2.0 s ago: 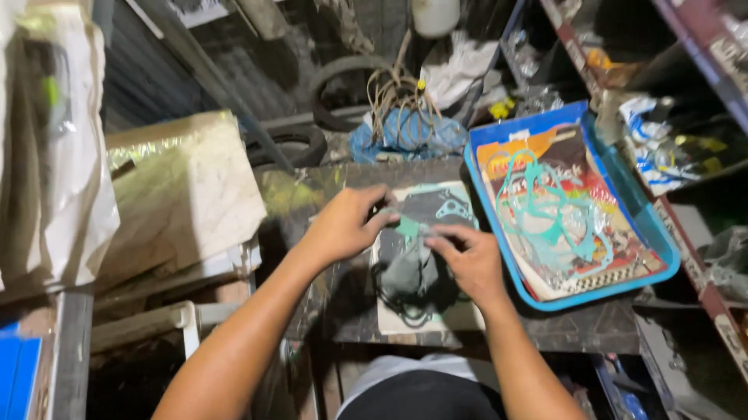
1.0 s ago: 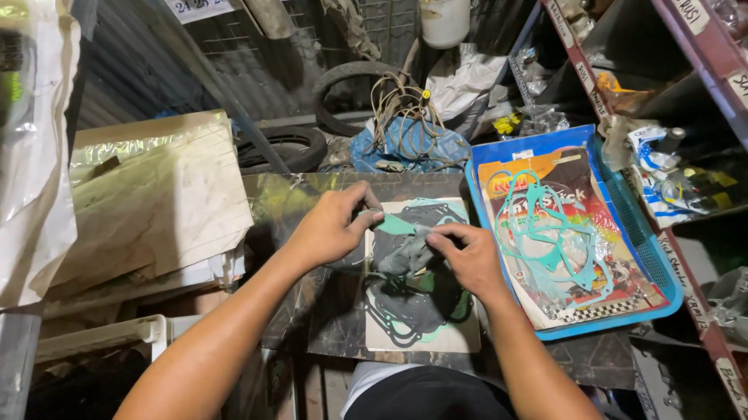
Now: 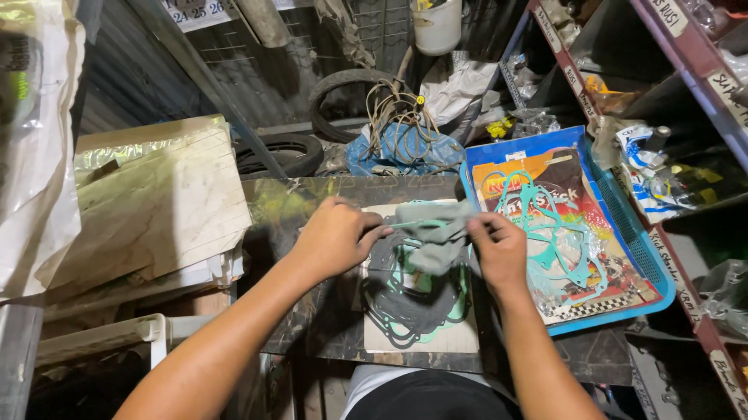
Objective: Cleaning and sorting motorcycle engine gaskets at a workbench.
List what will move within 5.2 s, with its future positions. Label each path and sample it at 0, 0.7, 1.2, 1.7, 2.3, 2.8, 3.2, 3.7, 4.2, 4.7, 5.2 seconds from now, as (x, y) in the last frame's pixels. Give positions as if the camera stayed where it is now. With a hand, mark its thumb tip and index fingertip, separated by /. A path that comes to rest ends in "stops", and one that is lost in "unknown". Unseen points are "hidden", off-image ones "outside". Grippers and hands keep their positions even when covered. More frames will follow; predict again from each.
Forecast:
gray cleaning rag: (436, 234) (434, 231) (411, 250) (444, 237) (418, 237) (451, 233) (423, 229) (434, 248) (407, 254) (424, 264) (431, 296)
mint green ring gasket: (403, 243) (405, 240) (392, 240) (399, 222) (399, 250) (399, 223) (399, 226) (399, 214) (389, 231) (444, 222) (440, 257)
left hand: (382, 232)/(378, 233) (381, 220)/(378, 226) (385, 218)/(387, 222) (359, 188)/(360, 200) (391, 251)/(387, 238) (362, 192)/(360, 207) (380, 211)/(380, 215) (366, 211)/(368, 206) (368, 244)/(375, 235) (379, 257)/(379, 240) (395, 264)/(396, 264)
right hand: (473, 222)/(468, 222) (452, 215)/(450, 208) (416, 239)/(415, 231) (456, 216)/(456, 219) (410, 247)/(420, 251) (461, 225)/(462, 236) (417, 233)/(422, 230) (447, 242)/(456, 224) (438, 238)/(413, 228) (434, 245)/(430, 258) (441, 278)/(438, 287)

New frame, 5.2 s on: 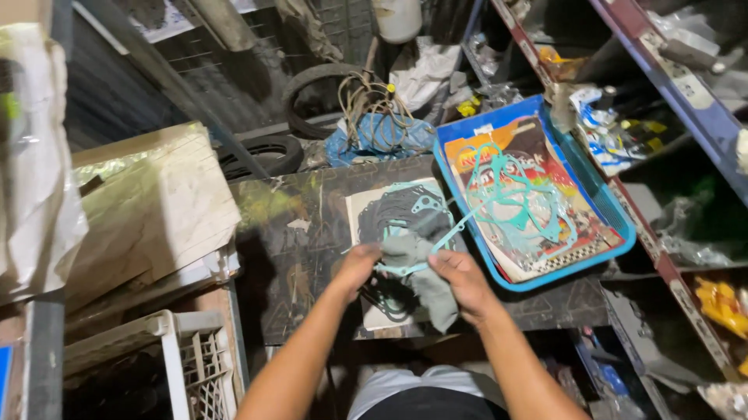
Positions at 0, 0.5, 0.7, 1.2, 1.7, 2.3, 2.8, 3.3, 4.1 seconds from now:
gray cleaning rag: (423, 275) (508, 261) (542, 234) (577, 190) (532, 215) (514, 274) (545, 241) (586, 213) (428, 232)
mint green ring gasket: (428, 238) (454, 236) (497, 219) (523, 210) (501, 215) (493, 205) (521, 191) (542, 189) (519, 197)
left hand: (387, 251)/(388, 252) (420, 246)/(418, 237) (463, 228)/(458, 231) (502, 240)/(499, 255) (456, 210)/(473, 213) (475, 194)/(473, 196) (484, 194)/(494, 194) (508, 216)/(504, 217) (414, 276)/(410, 272)
right hand: (431, 257)/(429, 266) (504, 248)/(503, 255) (557, 220)/(554, 226) (601, 166)/(587, 173) (534, 202)/(539, 207) (491, 240)/(490, 259) (561, 210)/(552, 210) (587, 200)/(615, 186) (434, 223)/(429, 211)

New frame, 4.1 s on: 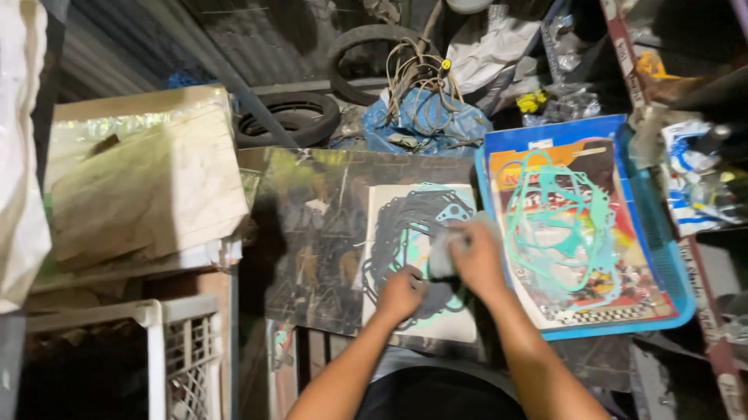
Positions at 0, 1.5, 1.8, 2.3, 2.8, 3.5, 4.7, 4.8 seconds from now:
gray cleaning rag: (445, 250) (440, 261) (450, 239) (438, 241) (457, 254) (451, 236) (495, 219) (427, 226)
black ring gasket: (409, 266) (438, 271) (444, 251) (425, 234) (415, 249) (401, 256) (397, 264) (397, 268)
left hand: (422, 287)/(419, 281) (444, 285)/(436, 273) (437, 269)/(442, 267) (409, 243)/(413, 242) (391, 236)/(396, 234) (405, 241)/(422, 237) (392, 237)/(404, 210) (394, 244)/(408, 220)
right hand: (453, 242)/(451, 227) (458, 248)/(455, 247) (459, 238)/(457, 238) (452, 228)/(448, 227) (450, 249)/(461, 274) (452, 235)/(467, 213) (494, 238)/(482, 256) (434, 268)/(427, 226)

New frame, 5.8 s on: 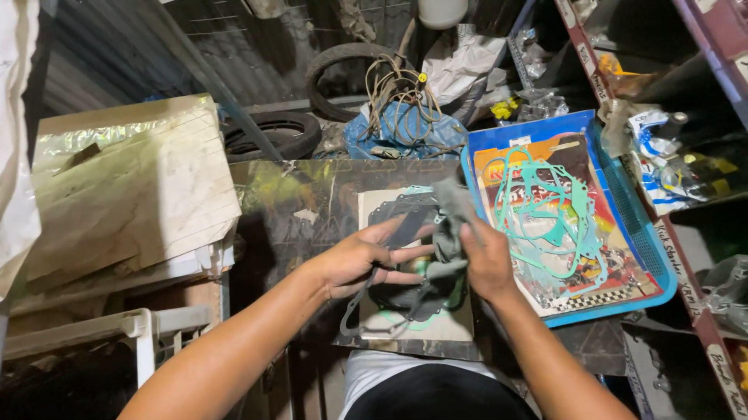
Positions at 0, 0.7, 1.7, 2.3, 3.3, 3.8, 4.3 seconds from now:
gray cleaning rag: (450, 231) (409, 233) (400, 282) (410, 284) (423, 286) (406, 288) (423, 287)
black ring gasket: (394, 268) (403, 266) (397, 284) (409, 283) (410, 274) (407, 261) (417, 259)
left hand: (391, 269)/(419, 215) (408, 261)/(420, 235) (395, 274)/(385, 270) (397, 280)/(388, 284) (406, 280)/(386, 291) (390, 259)/(387, 260) (395, 252)/(391, 255)
right hand: (464, 230)/(453, 210) (417, 268)/(406, 231) (412, 271)/(414, 262) (421, 278)/(419, 274) (436, 268)/(436, 270) (429, 259)/(428, 261) (454, 261)/(452, 258)

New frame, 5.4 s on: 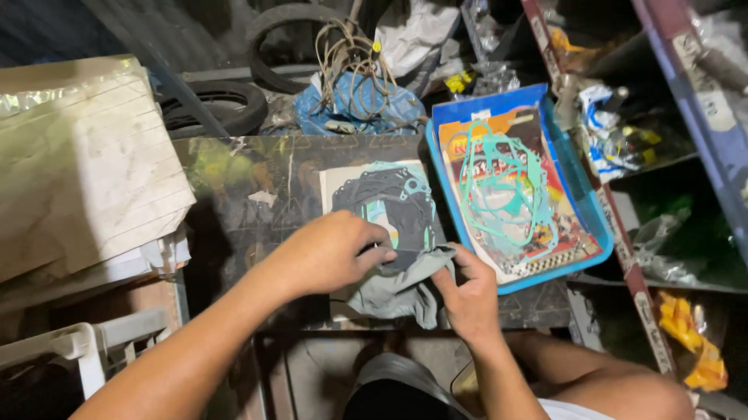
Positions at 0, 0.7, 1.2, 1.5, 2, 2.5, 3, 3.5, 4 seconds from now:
gray cleaning rag: (401, 291) (395, 269) (397, 259) (386, 257) (433, 277) (498, 252) (512, 240) (476, 255) (477, 278)
black ring gasket: (399, 261) (387, 242) (384, 238) (382, 236) (410, 253) (483, 241) (477, 262) (457, 274) (460, 268)
left hand: (380, 253)/(374, 256) (372, 236)/(362, 239) (364, 230)/(349, 236) (358, 234)/(353, 233) (394, 242)/(381, 248) (484, 245)/(488, 235) (476, 267)/(467, 236) (464, 283)/(452, 240) (456, 274)/(448, 245)
right hand: (429, 263)/(429, 258) (422, 266)/(422, 241) (424, 251)/(419, 238) (406, 242)/(407, 241) (451, 250)/(448, 242) (504, 231)/(502, 224) (500, 256)/(492, 235) (471, 275)/(469, 226) (475, 272)/(474, 248)

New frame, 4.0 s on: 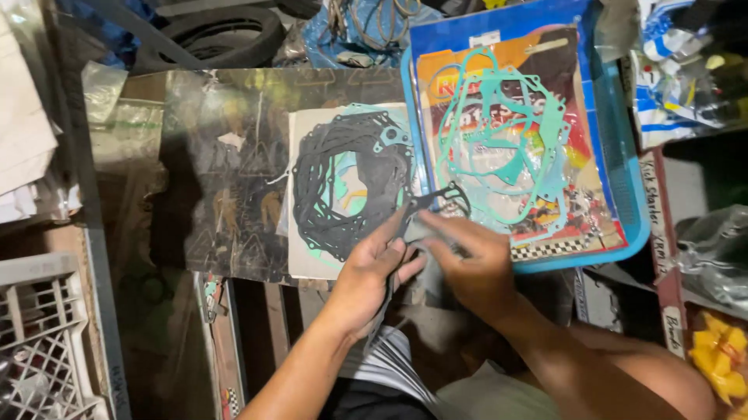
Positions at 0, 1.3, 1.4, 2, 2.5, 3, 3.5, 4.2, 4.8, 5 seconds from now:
gray cleaning rag: (429, 254) (446, 219) (442, 208) (446, 219) (447, 222) (476, 232) (455, 261) (471, 229) (444, 233) (438, 252)
black ring gasket: (415, 239) (428, 232) (425, 241) (425, 245) (402, 234) (397, 233) (399, 241) (390, 216) (376, 207) (371, 207)
left hand: (403, 246)/(410, 209) (418, 275)/(435, 213) (425, 275)/(447, 210) (424, 293)/(452, 203) (399, 280)/(420, 195) (413, 237)/(403, 206) (434, 252)/(438, 215) (427, 214)/(411, 200) (441, 211)/(415, 207) (429, 213)/(407, 208)
right hand: (429, 245)/(428, 215) (424, 248)/(412, 229) (438, 222)/(430, 204) (458, 218)/(444, 223) (454, 227)/(441, 224) (505, 194)/(504, 191) (431, 241)/(456, 245) (475, 203)/(483, 204) (439, 231)/(451, 199) (437, 230)/(435, 231)

